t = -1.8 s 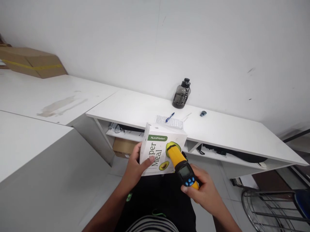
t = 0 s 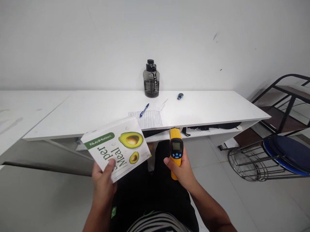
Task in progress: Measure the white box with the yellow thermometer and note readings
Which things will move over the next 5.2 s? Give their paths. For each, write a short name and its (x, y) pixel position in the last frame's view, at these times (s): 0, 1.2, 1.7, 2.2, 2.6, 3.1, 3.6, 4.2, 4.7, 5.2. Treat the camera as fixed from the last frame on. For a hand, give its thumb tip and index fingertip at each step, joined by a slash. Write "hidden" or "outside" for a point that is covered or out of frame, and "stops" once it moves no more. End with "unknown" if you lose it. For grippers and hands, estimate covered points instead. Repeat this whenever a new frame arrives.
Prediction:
white Super Meal box: (117, 149) (123, 91) (124, 89) (126, 87) stops
yellow infrared thermometer: (176, 148) (172, 106) (174, 108) stops
blue pen: (144, 110) (144, 110) (144, 110) (159, 101) (157, 105) (161, 106) stops
left hand: (113, 156)/(108, 150) (127, 98)/(111, 95) unknown
right hand: (165, 159)/(171, 149) (170, 109)/(175, 107) (161, 108)/(156, 103) (153, 104)/(153, 103) (151, 105)/(151, 103) (151, 104)/(152, 106) (150, 108)/(152, 113) stops

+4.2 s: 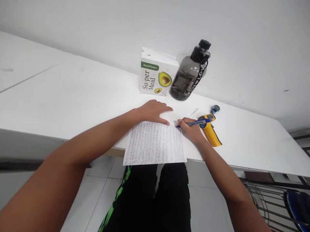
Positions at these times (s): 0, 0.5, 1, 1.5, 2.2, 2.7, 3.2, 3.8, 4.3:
yellow infrared thermometer: (209, 128) (209, 128) (209, 128) (209, 128) (209, 128) (209, 128) (209, 128) (209, 128) (207, 122)
blue pen: (194, 123) (195, 122) (195, 122) (196, 122) (199, 126) (169, 115) (169, 115) (169, 113) (172, 113)
left hand: (170, 125)/(172, 111) (170, 125)/(168, 114) (170, 125)/(168, 114) (170, 125)/(169, 114) (167, 108)/(165, 108) (150, 85)/(147, 89) (154, 93)/(140, 70) (154, 94)/(136, 67) (156, 94)/(146, 80)
right hand: (179, 119)/(179, 127) (179, 119)/(179, 126) (179, 118)/(180, 126) (180, 119)/(181, 127) (186, 114)/(184, 117) (179, 119)/(179, 111) (181, 119)/(180, 111) (182, 118)/(180, 111) (201, 126)/(213, 121)

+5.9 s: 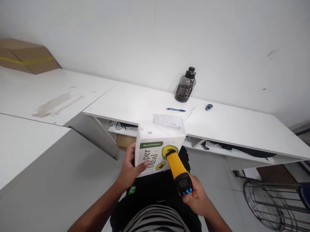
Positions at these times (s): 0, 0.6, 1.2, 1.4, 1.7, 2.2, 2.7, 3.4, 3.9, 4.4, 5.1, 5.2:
white Super Meal box: (158, 150) (166, 157) (133, 157) (128, 167) (135, 161) (135, 160) (147, 120) (157, 85) stops
yellow infrared thermometer: (179, 173) (186, 191) (190, 157) (196, 157) (197, 159) (207, 128) (201, 119) (201, 107) (200, 110) stops
blue pen: (176, 110) (176, 110) (176, 110) (176, 110) (176, 110) (176, 110) (176, 110) (176, 110) (198, 111) (191, 112) stops
left hand: (149, 161)/(141, 146) (153, 173)/(144, 151) (135, 166)/(125, 165) (133, 176)/(119, 174) (138, 171)/(126, 168) (136, 172)/(126, 164) unknown
right hand: (185, 202)/(181, 193) (191, 230)/(178, 189) (180, 168)/(184, 164) (185, 163)/(188, 161) (186, 165)/(189, 161) (203, 137)/(211, 129) (199, 123)/(203, 119) (193, 111)/(195, 109) (186, 107)/(186, 109) (180, 111)/(183, 116) stops

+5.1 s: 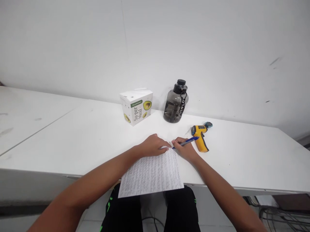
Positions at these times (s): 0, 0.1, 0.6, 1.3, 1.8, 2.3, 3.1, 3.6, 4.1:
blue pen: (186, 142) (186, 142) (186, 141) (186, 141) (186, 141) (191, 141) (175, 142) (170, 136) (170, 136)
left hand: (166, 149)/(170, 148) (166, 149)/(170, 148) (167, 149)/(170, 148) (166, 149)/(170, 148) (167, 148)/(170, 149) (167, 149)/(170, 149) (145, 114)/(117, 101) (142, 114)/(120, 107) (140, 111)/(127, 111)
right hand: (172, 142)/(175, 148) (172, 142)/(175, 148) (172, 141)/(176, 147) (172, 141)/(176, 148) (172, 141)/(176, 148) (178, 134)/(177, 141) (181, 138)/(178, 132) (183, 136)/(183, 132) (194, 136)/(202, 135)

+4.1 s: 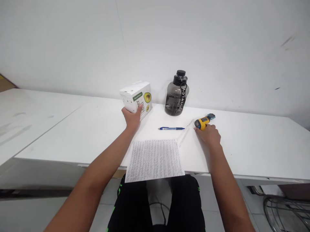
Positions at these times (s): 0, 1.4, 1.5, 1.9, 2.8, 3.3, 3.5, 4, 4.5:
white Super Meal box: (137, 99) (161, 108) (161, 107) (163, 109) (164, 110) (164, 110) (164, 110) (146, 103) (143, 103)
yellow infrared thermometer: (202, 123) (181, 123) (181, 123) (180, 124) (179, 125) (179, 126) (179, 126) (197, 116) (200, 115)
left hand: (141, 105)/(129, 106) (154, 116)/(147, 110) (154, 117)/(147, 110) (156, 118)/(148, 110) (156, 119)/(149, 111) (156, 120)/(149, 111) (156, 120)/(148, 111) (145, 108)/(133, 107) (145, 108)/(132, 107)
right hand: (195, 127)/(204, 127) (180, 134)/(184, 121) (180, 135)/(184, 122) (180, 137)/(183, 122) (180, 140)/(182, 121) (180, 142)/(183, 122) (180, 142)/(183, 122) (190, 127)/(202, 114) (192, 121)/(204, 112)

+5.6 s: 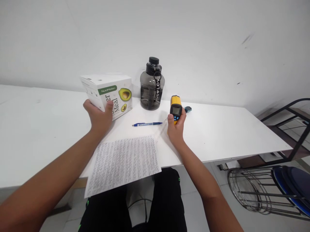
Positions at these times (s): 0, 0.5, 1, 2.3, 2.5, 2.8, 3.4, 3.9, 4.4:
yellow infrared thermometer: (176, 109) (170, 114) (168, 114) (171, 115) (173, 120) stops
blue pen: (147, 124) (147, 124) (147, 124) (147, 124) (144, 124) (168, 127) (162, 127) stops
left hand: (113, 104)/(95, 102) (113, 103)/(95, 101) (112, 103)/(95, 101) (117, 105)/(100, 99) (114, 103)/(92, 94) (135, 124)/(136, 117) (147, 146)/(151, 138) stops
right hand: (170, 115)/(180, 105) (176, 116)/(171, 108) (170, 118)/(171, 106) (164, 121)/(166, 115) (156, 125)/(156, 123) (158, 120)/(159, 123) (151, 127)/(159, 134) stops

